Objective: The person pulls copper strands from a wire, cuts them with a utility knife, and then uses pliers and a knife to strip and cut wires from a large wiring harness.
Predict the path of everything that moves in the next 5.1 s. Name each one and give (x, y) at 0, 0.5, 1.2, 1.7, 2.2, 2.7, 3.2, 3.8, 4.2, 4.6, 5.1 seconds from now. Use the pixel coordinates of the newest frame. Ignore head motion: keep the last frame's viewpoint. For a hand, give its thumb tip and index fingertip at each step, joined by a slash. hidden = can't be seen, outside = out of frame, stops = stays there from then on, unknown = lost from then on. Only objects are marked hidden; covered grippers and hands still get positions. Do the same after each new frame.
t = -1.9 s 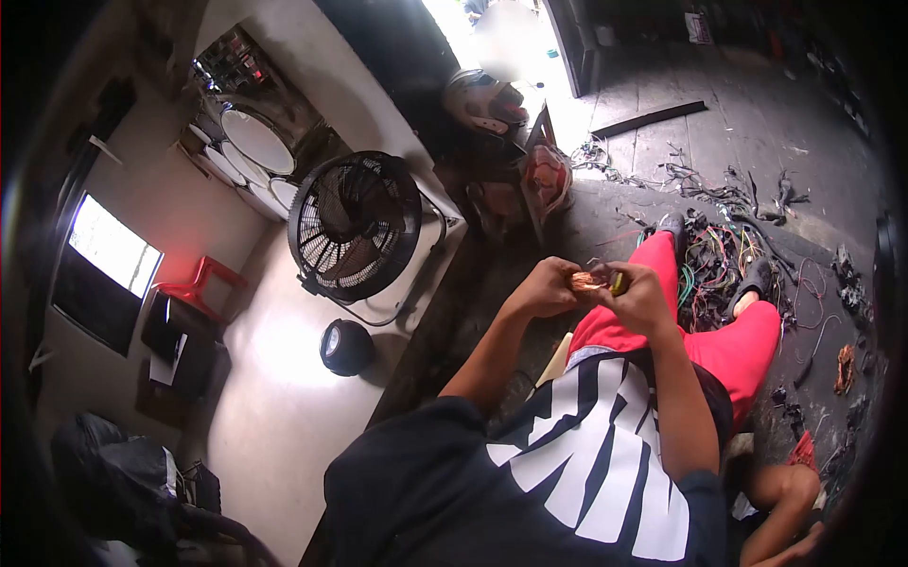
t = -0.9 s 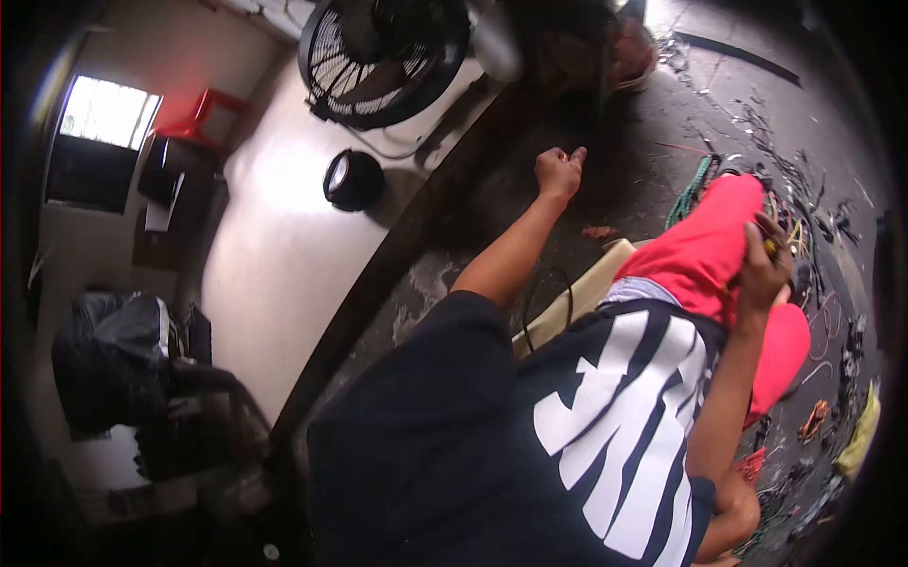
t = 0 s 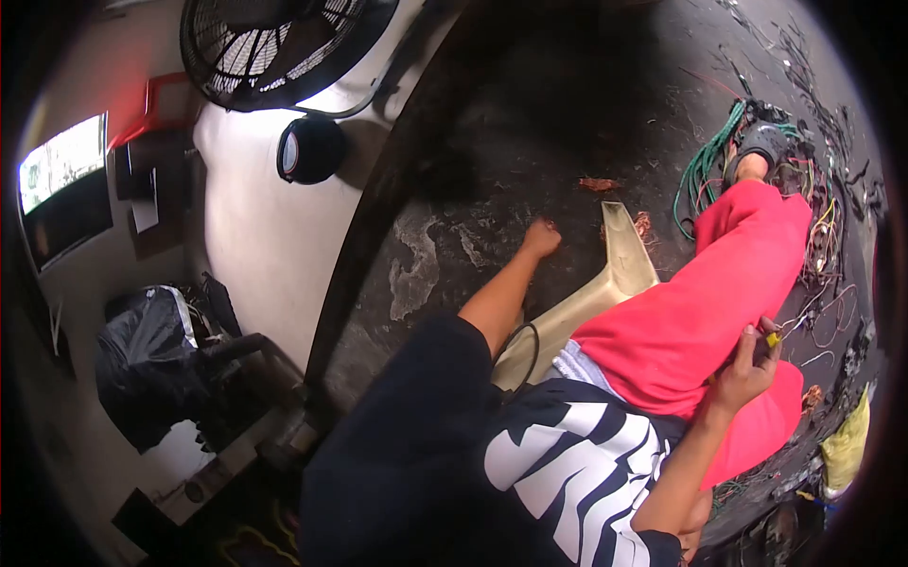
yellow and black utility knife: (772, 342) (770, 339) (784, 408) (795, 393) (837, 328) (837, 282) (849, 290) (863, 388) (853, 406) (842, 423) (827, 444)
small bundle of copper strands: (550, 224) (595, 212) hidden hidden hidden hidden hidden hidden hidden hidden hidden
left hand: (556, 234)/(547, 224) (579, 212)/(562, 204) (591, 212)/(577, 196) unknown
right hand: (754, 327)/(760, 320) (760, 319)/(767, 312) (796, 397)/(799, 384) (805, 387)/(807, 378) (840, 319)/(843, 313) (831, 303)/(835, 285) (845, 298)/(848, 290) (855, 389)/(855, 389) (629, 431)/(634, 429) (612, 446)/(614, 444) (839, 437)/(843, 421)

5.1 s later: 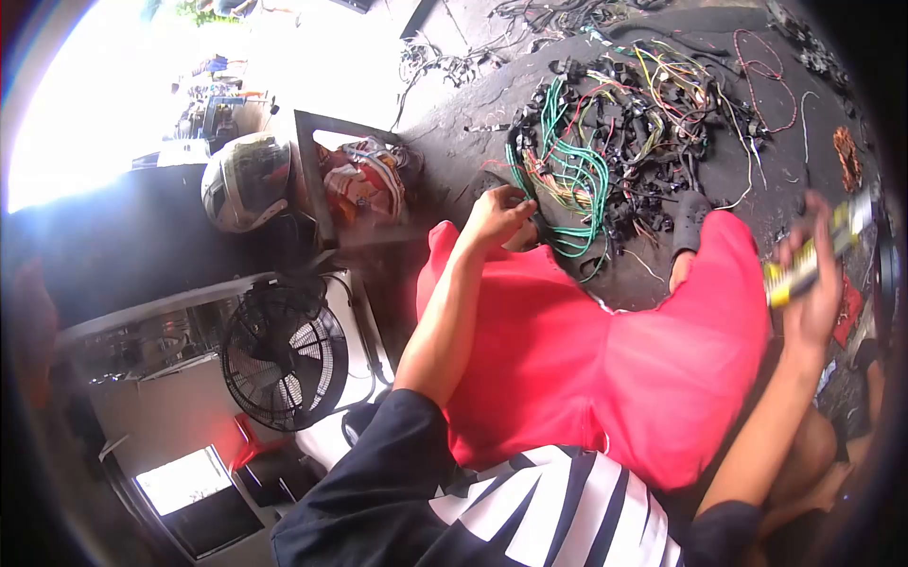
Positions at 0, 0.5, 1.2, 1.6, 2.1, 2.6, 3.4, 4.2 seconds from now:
yellow and black utility knife: (813, 258) (574, 170) (562, 106) (589, 93) (649, 59) (735, 86) (716, 92) (717, 86)
long white wire: (749, 173) (749, 173) (749, 173) (749, 173) (749, 173) (749, 173) (749, 173) (702, 107)
left hand: (531, 204)/(519, 196) (467, 186)/(467, 185) (490, 143)/(490, 141) (516, 150)/(514, 145) (684, 183)/(674, 168) (742, 237)/(731, 200) (726, 221)/(730, 208) (696, 139)/(698, 134)
right hand: (814, 223)/(803, 194) (595, 183)/(592, 171) (589, 130)/(586, 122) (609, 120)/(607, 109) (657, 84)/(666, 75) (732, 88)/(736, 83) (710, 96)/(713, 87) (709, 91)/(717, 83)

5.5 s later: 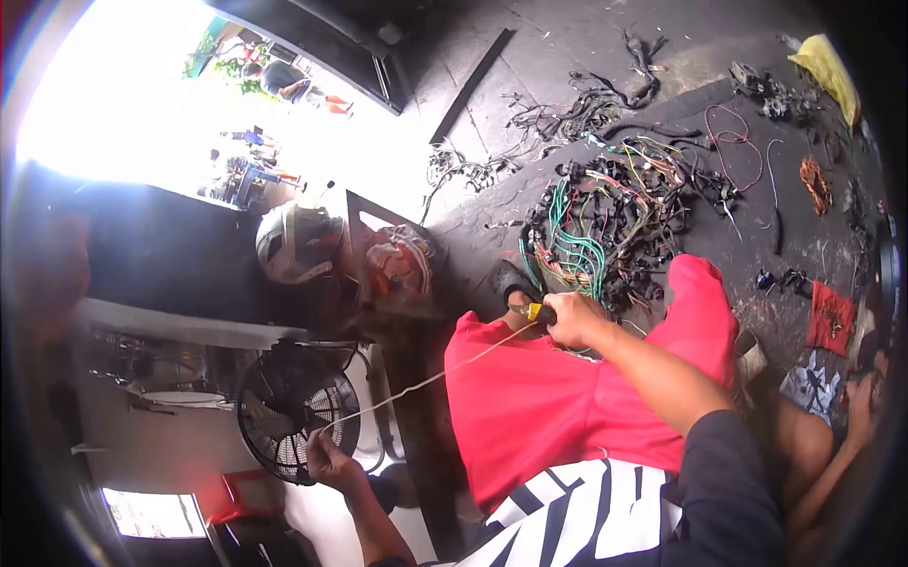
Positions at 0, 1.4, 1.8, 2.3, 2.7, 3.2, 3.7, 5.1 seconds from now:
yellow and black utility knife: (541, 313) (518, 368) (558, 300) (603, 286) (620, 271) (548, 320) (531, 326) (561, 318)
long white wire: (426, 381) (474, 402) (426, 385) (546, 281) (574, 279) (482, 275) (463, 290) hidden
black-sleeved wire harness piece: hidden hidden hidden hidden (566, 345) (515, 325) (501, 319) (530, 316)
left hand: (319, 435)/(322, 429) (437, 417)/(441, 435) (314, 434)/(331, 446) (568, 337)/(552, 312) (550, 312)/(553, 314) (489, 304)/(493, 298) (485, 304)/(481, 307) (498, 312)/(503, 298)
right hand: (551, 324)/(550, 310) (531, 373)/(523, 361) (562, 310)/(567, 293) (579, 264)/(584, 270) (604, 245)/(604, 252) (548, 340)/(552, 314) (523, 342)/(532, 333) (538, 325)/(541, 313)

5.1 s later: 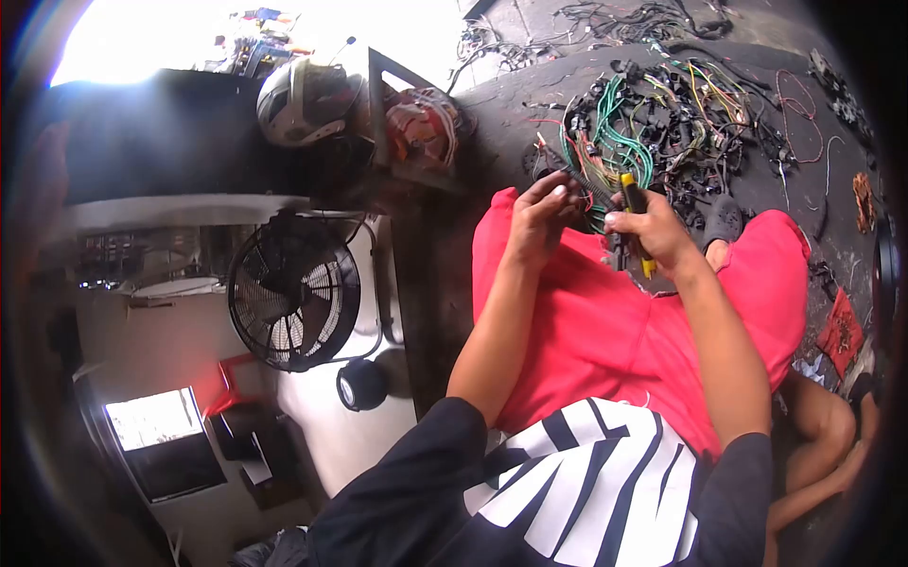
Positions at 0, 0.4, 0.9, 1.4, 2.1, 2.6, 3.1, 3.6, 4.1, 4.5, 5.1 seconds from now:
yellow and black utility knife: (637, 215) (627, 237) (628, 220) (660, 201) (657, 194) (674, 202) (635, 207) (638, 212) (644, 219) (640, 218) (677, 203)
black-sleeved wire harness piece: (599, 203) (586, 225) (593, 229) (621, 231) (622, 234) (632, 226) (601, 242) (596, 254) (586, 258) stops
left hand: (558, 190)/(565, 175) (572, 198)/(574, 189) (587, 200)/(582, 194) (625, 228)/(616, 226) (623, 232)/(617, 228) (630, 235)/(624, 223) (608, 208)/(614, 208) (609, 210)/(616, 220) (593, 216)/(604, 221) (606, 223)/(614, 217) (588, 226)/(601, 215)
right hand: (611, 216)/(612, 203) (601, 231)/(597, 221) (603, 220)/(609, 218) (634, 191)/(641, 204) (635, 194)/(645, 204) (651, 180)/(654, 189) (646, 219)/(638, 195) (652, 219)/(643, 197) (651, 232)/(649, 211) (654, 231)/(647, 218) (674, 212)/(677, 188)

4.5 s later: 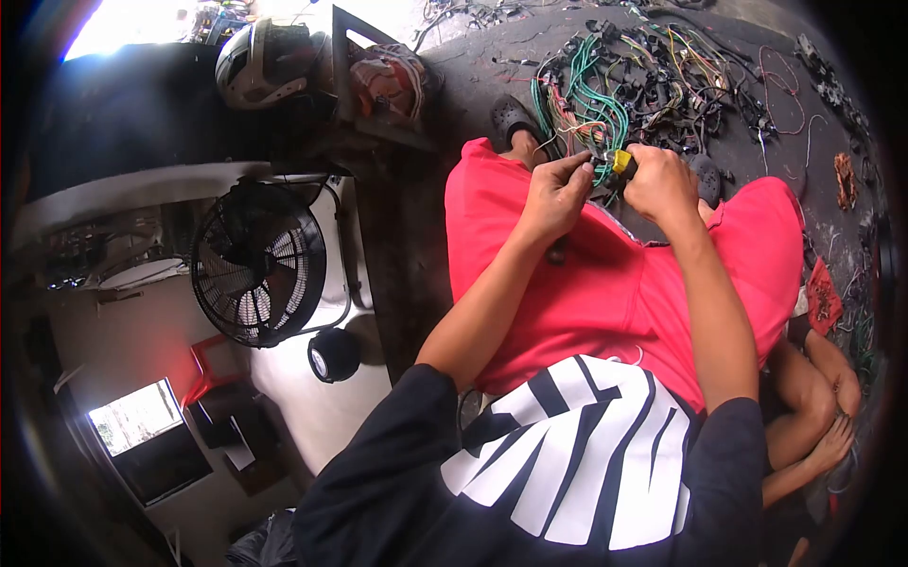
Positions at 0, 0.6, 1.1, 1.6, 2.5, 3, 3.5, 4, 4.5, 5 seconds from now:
yellow and black utility knife: (626, 164) (664, 151) (626, 173) (626, 168) (622, 174) (674, 162) (637, 157) (625, 154) (663, 147) (649, 156)
black-sleeved wire harness piece: (573, 207) (566, 206) (576, 212) (573, 215) (568, 213) (570, 210) (599, 190) (586, 229) (603, 206) (597, 206)
left hand: (590, 167)/(598, 162) (573, 169)/(584, 158) (592, 171)/(599, 181) (592, 172)/(593, 189) (587, 171)/(593, 185) (585, 169)/(597, 182) (603, 177)/(609, 188) (599, 165)/(611, 182) (611, 172)/(618, 170) (609, 176)/(616, 173)
right hand: (641, 177)/(632, 164) (661, 160)/(663, 137) (640, 186)/(632, 171) (633, 181)/(625, 169) (629, 186)/(629, 176) (642, 155)/(645, 155) (618, 165)/(618, 160) (622, 161)/(633, 141) (639, 152)/(640, 155) (617, 162)/(625, 174)

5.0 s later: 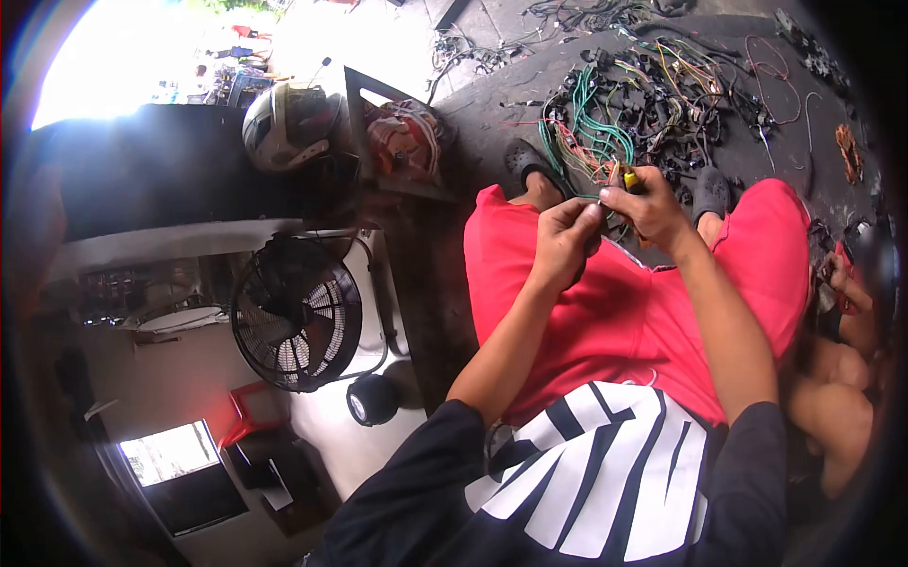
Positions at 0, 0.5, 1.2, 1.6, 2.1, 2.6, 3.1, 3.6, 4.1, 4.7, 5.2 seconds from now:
yellow and black utility knife: (633, 183) (662, 212) (655, 173) (640, 182) (652, 200) (638, 185) (621, 238) (627, 213) (629, 218) (632, 214) (626, 195)
black-sleeved wire harness piece: (590, 238) (518, 246) (576, 213) (594, 199) (607, 192) (593, 243) (584, 237) (606, 229) (622, 226) (617, 230) (600, 212)
left hand: (598, 209)/(605, 205) (496, 162)/(505, 170) (575, 189)/(581, 174) (598, 207)/(589, 186) (602, 206)/(593, 194) (590, 203)/(602, 191) (574, 189)/(574, 178) (574, 188)/(574, 183) (580, 198)/(580, 191) (584, 200)/(583, 196) (585, 200)/(590, 199)
right hand: (603, 194)/(613, 204) (642, 203)/(647, 207) (628, 183)/(633, 175) (615, 194)/(619, 192) (623, 184)/(624, 184) (613, 190)/(615, 192) (591, 218)/(589, 216) (601, 212)/(601, 211) (611, 204)/(600, 199) (604, 214)/(605, 208) (607, 209)/(617, 199)

